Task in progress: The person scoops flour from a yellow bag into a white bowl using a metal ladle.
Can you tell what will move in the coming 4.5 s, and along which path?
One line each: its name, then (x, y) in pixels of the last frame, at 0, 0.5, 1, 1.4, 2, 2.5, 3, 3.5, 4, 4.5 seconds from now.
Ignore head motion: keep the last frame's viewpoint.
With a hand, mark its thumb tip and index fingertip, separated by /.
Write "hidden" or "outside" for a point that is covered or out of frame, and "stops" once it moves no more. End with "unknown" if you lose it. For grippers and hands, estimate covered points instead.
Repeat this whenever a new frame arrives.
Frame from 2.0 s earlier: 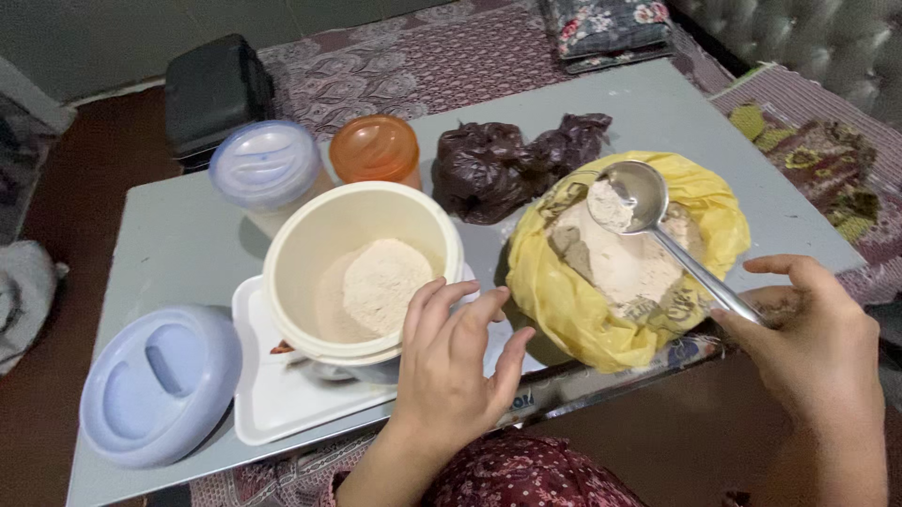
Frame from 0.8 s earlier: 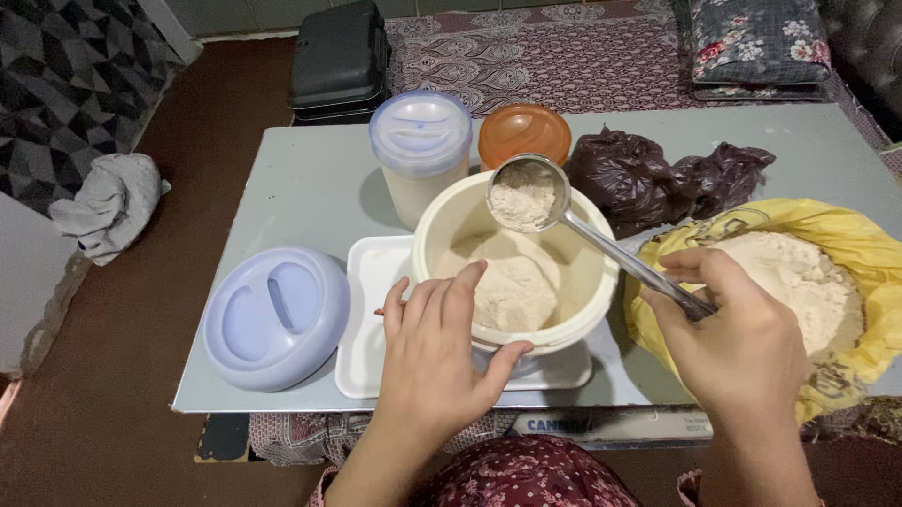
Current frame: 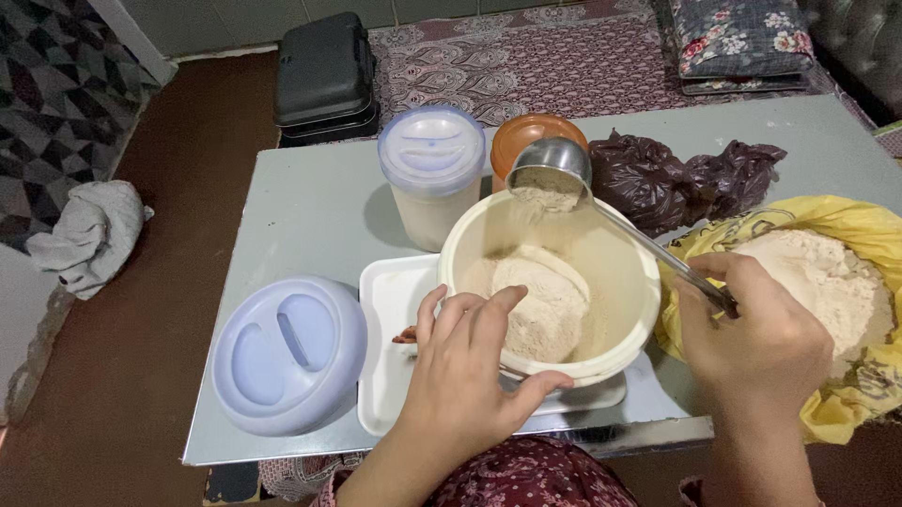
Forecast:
metal ladle: (595, 206) (620, 232) (648, 282) (652, 293) (770, 273) (843, 310) (816, 319) (809, 327) (812, 343) (831, 352)
left hand: (566, 381)/(514, 292) (496, 353)/(487, 290) (514, 350)/(494, 319) (527, 367)/(506, 343) (693, 402)/(711, 391) (797, 409)/(812, 359) (817, 439)/(784, 355) (846, 457)/(799, 356) (842, 446)/(798, 347) (852, 455)/(822, 356)
right hand: (684, 277)/(701, 270) (714, 312)/(741, 306) (774, 374)/(807, 361) (800, 373)/(826, 367) (874, 368)/outside outside outside outside outside outside

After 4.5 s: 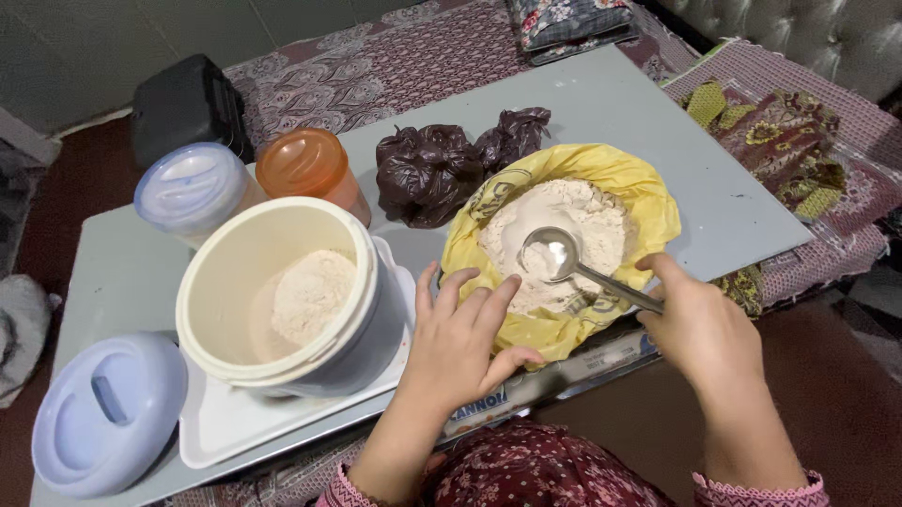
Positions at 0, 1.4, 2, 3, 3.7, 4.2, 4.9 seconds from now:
metal ladle: (579, 269) (348, 236) (261, 256) (227, 262) (346, 236) (562, 184) (599, 250)
left hand: (541, 358)/(510, 279) (271, 392)/(209, 347) (253, 377)/(172, 333) (252, 384)/(175, 341) (334, 383)/(264, 352) (457, 369)/(434, 337) (542, 331)/(535, 304)
right hand: (648, 318)/(647, 266) (423, 294)/(442, 258) (349, 280)/(350, 269) (328, 273)/(315, 272) (435, 273)/(442, 267) (615, 268)/(640, 266) (682, 292)/(678, 268)

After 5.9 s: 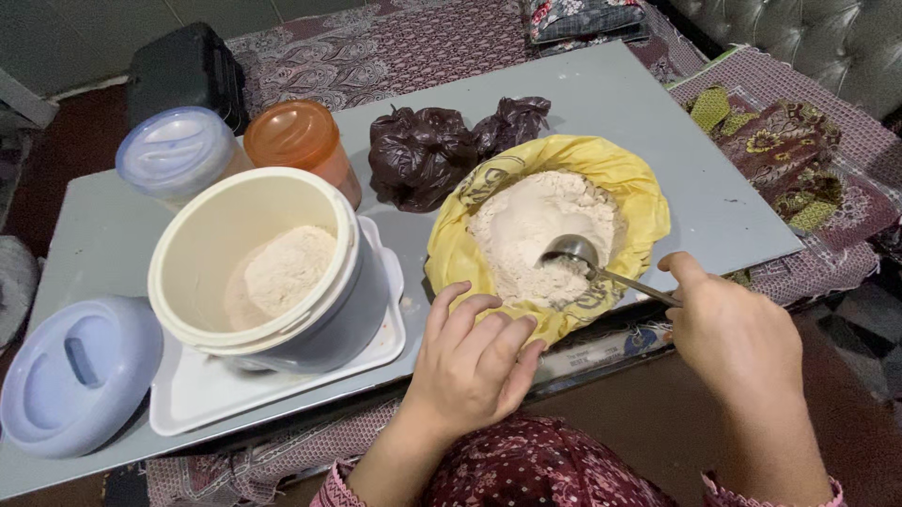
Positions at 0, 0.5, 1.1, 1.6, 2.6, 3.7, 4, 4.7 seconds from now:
metal ladle: (599, 272) (600, 271) (584, 262) (492, 212) (292, 215) (312, 234) (347, 219) (532, 225)
left hand: (538, 344)/(530, 319) (488, 348)/(476, 320) (416, 354)/(397, 325) (339, 347)/(305, 329) (232, 336)/(158, 308) (247, 339)/(178, 318) (273, 345)/(209, 331) (414, 335)/(387, 310)
right hand: (671, 316)/(673, 267) (657, 336)/(674, 285) (630, 338)/(657, 291) (549, 292)/(584, 254) (371, 255)/(385, 223) (413, 255)/(416, 246) (437, 260)/(454, 247) (617, 282)/(627, 255)

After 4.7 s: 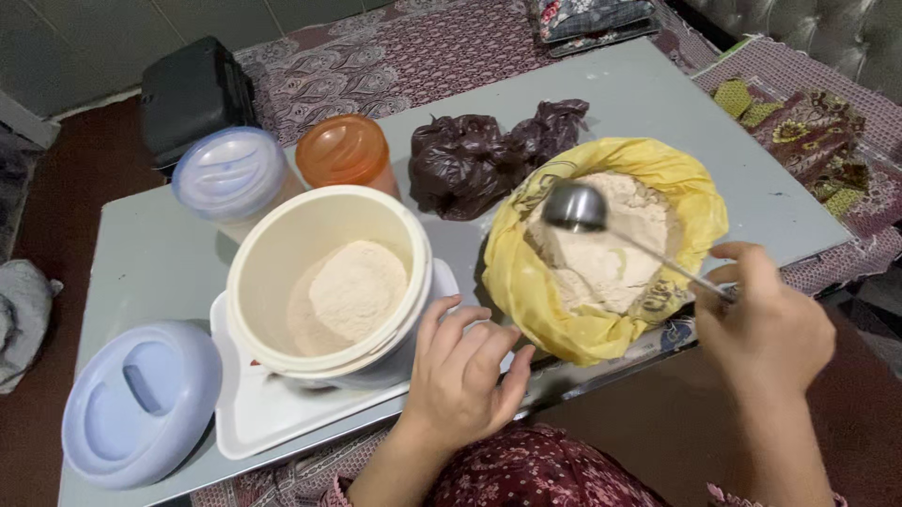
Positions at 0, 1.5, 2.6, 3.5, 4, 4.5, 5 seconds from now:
metal ladle: (610, 231) (612, 288) (616, 282) (449, 222) (346, 241) (307, 239) (334, 195)
left hand: (526, 350)/(513, 328) (540, 366)/(536, 337) (509, 380)/(501, 352) (376, 361)/(314, 354) (300, 364)/(225, 355) (294, 362)/(227, 332) (295, 355)/(228, 332)
right hand: (707, 286)/(720, 259) (689, 357)/(694, 295) (676, 340)/(694, 290) (535, 286)/(560, 248) (437, 265)/(443, 242) (405, 260)/(401, 248) (438, 228)/(425, 225)

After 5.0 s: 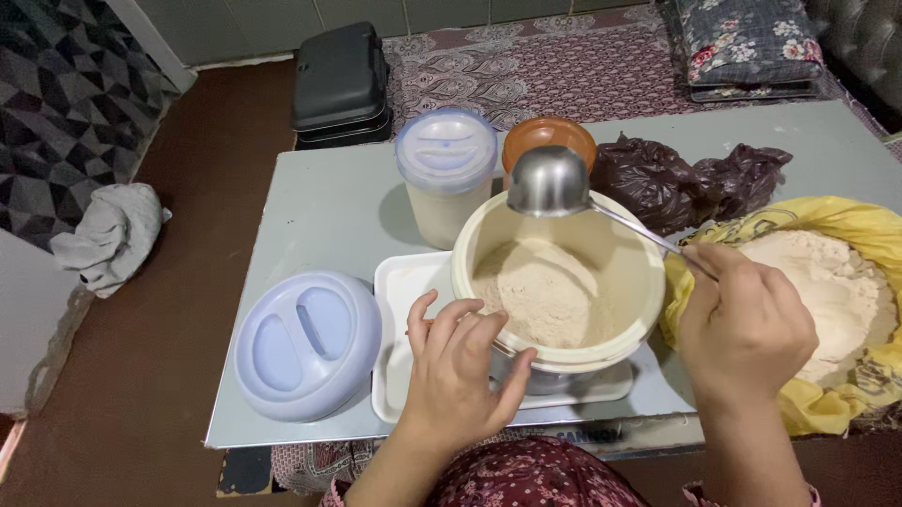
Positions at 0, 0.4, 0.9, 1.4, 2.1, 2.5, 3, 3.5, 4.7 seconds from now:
metal ladle: (592, 206) (620, 217) (824, 238) (871, 303) (820, 312) (817, 319) (810, 347) (812, 370) (834, 344)
left hand: (527, 353)/(500, 316) (559, 363)/(540, 336) (701, 408)/(710, 401) (825, 435)/(840, 400) (784, 441)/(810, 382) (751, 436)/(789, 379) (750, 440)/(788, 377) (752, 443)/(790, 380) (783, 452)/(818, 405)
right hand: (712, 266)/(703, 260) (733, 288)/(749, 276) (897, 334)/outside outside outside outside outside outside outside

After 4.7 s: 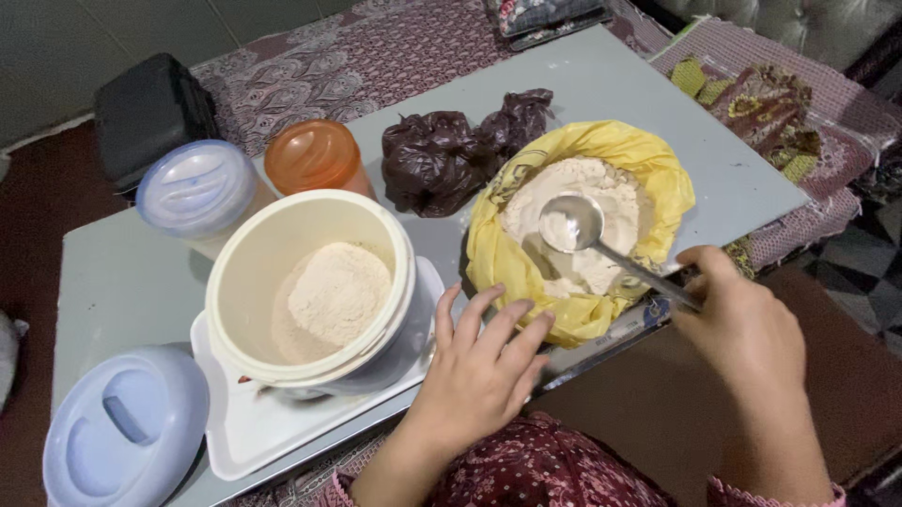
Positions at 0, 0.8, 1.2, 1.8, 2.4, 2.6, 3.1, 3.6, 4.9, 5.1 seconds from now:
metal ladle: (598, 245) (410, 220) (379, 215) (379, 205) (569, 192) (624, 214) (643, 232) (640, 247) (576, 293) (580, 292)
left hand: (541, 364)/(544, 316) (359, 386)/(329, 396) (302, 399)/(267, 406) (296, 411)/(266, 419) (488, 403)/(501, 385) (550, 378)/(572, 344) (597, 359)/(628, 316) (579, 376)/(610, 315) (535, 386)/(570, 330) (532, 383)/(567, 326)
right hand: (677, 312)/(687, 263) (496, 285)/(523, 239) (470, 271)/(476, 248) (473, 262)/(482, 246) (640, 264)/(678, 245) (733, 273)/(737, 242) (725, 271)/(724, 247) (727, 301)/(718, 265) (639, 353)/(653, 304) (647, 352)/(662, 310)

